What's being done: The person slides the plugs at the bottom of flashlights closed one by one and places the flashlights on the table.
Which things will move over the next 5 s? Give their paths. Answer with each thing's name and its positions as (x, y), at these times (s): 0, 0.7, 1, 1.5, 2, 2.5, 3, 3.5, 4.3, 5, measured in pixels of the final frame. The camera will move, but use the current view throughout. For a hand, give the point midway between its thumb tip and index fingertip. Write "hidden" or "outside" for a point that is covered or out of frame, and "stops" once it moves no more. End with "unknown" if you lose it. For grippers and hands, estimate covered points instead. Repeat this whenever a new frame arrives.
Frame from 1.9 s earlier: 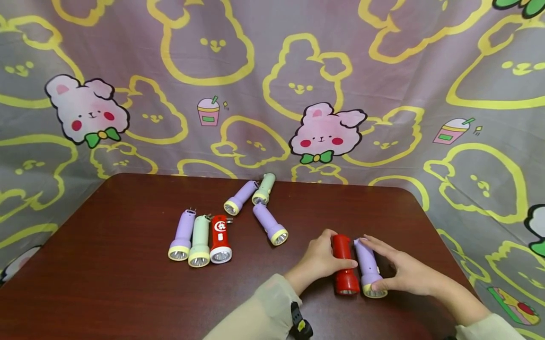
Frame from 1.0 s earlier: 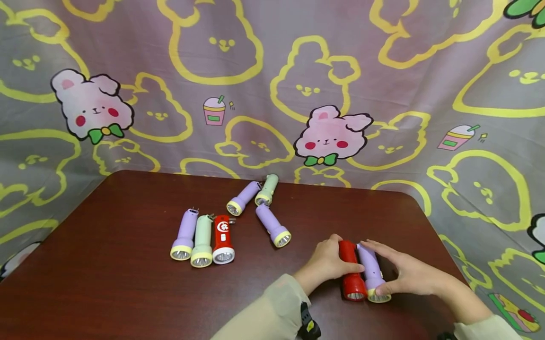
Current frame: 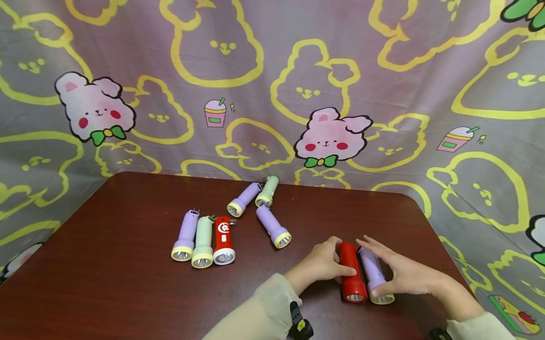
left hand: (348, 258) (314, 231) (288, 223) (269, 218) (265, 215) (269, 218) (270, 221) (271, 218) (276, 222) (278, 223)
right hand: (363, 266) (351, 265) stops

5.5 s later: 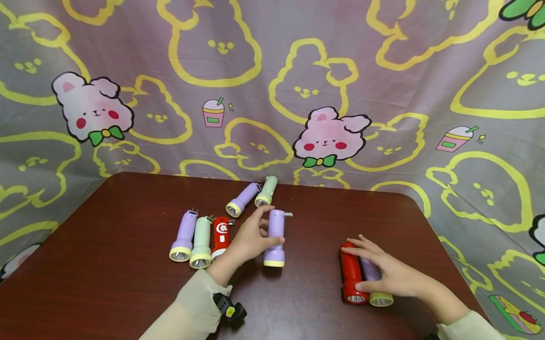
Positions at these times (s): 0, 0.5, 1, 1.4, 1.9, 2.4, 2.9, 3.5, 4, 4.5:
purple flashlight with yellow rim: (276, 238) (280, 241) (281, 237) (284, 239) (284, 238) (287, 240) (293, 240) (294, 241) (295, 243) (296, 245)
left hand: (278, 224) (284, 226) (283, 223) (286, 224) (287, 224) (289, 226) (295, 226) (297, 225) (295, 227) (297, 230)
right hand: (348, 269) (349, 268) (349, 267) (351, 262) (343, 240) (320, 223) (304, 231) (299, 230) stops

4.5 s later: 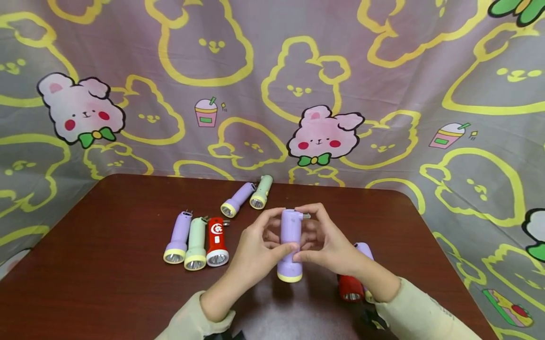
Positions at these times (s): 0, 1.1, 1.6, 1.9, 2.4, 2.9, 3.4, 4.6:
purple flashlight with yellow rim: (290, 245) (292, 253) (290, 257) (289, 255) (289, 255) (288, 256) (285, 257) (296, 259)
left hand: (291, 229) (292, 237) (291, 241) (289, 239) (289, 239) (289, 240) (286, 242) (297, 244)
right hand: (294, 234) (290, 241) (289, 244) (288, 243) (293, 240) (335, 240) (344, 255) (343, 262)

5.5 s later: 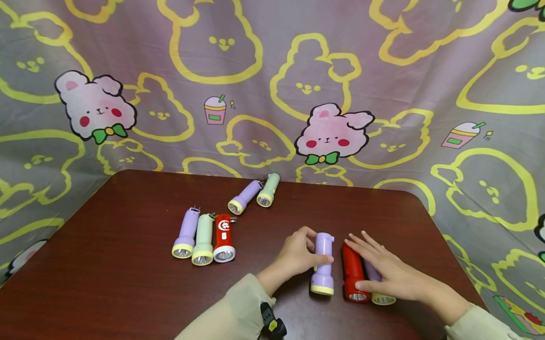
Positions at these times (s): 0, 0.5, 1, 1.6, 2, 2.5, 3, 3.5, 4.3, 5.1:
pale green flashlight with yellow rim: (269, 190) (269, 190) (269, 190) (269, 190) (269, 190) (269, 190) (269, 190) (270, 189) (275, 192) (279, 197)
left hand: (325, 251) (330, 247) (333, 252) (332, 250) (325, 250) (293, 224) (268, 195) (267, 188) (274, 194) (278, 196)

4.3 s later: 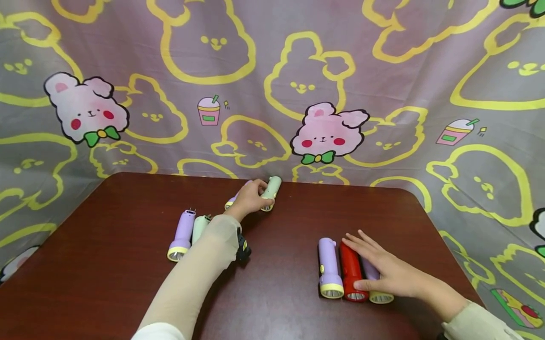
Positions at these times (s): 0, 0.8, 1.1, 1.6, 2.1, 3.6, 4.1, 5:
pale green flashlight with yellow rim: (271, 193) (275, 198) (275, 202) (275, 202) (282, 201) (286, 221) (281, 229) (285, 242)
left hand: (270, 195) (274, 196) (275, 201) (277, 202) (283, 199) (285, 219) (280, 228) (285, 241)
right hand: (349, 263) (349, 263) (349, 263) (349, 263) (349, 263) (350, 253) (338, 235) (295, 218)

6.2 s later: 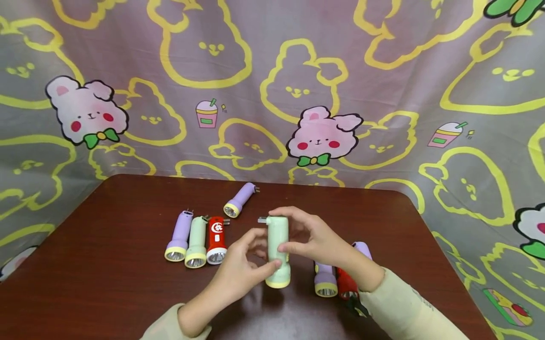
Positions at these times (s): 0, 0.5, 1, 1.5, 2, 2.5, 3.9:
right hand: (273, 233) (271, 233) (274, 234) (279, 236) (281, 235) (283, 235) (323, 243)

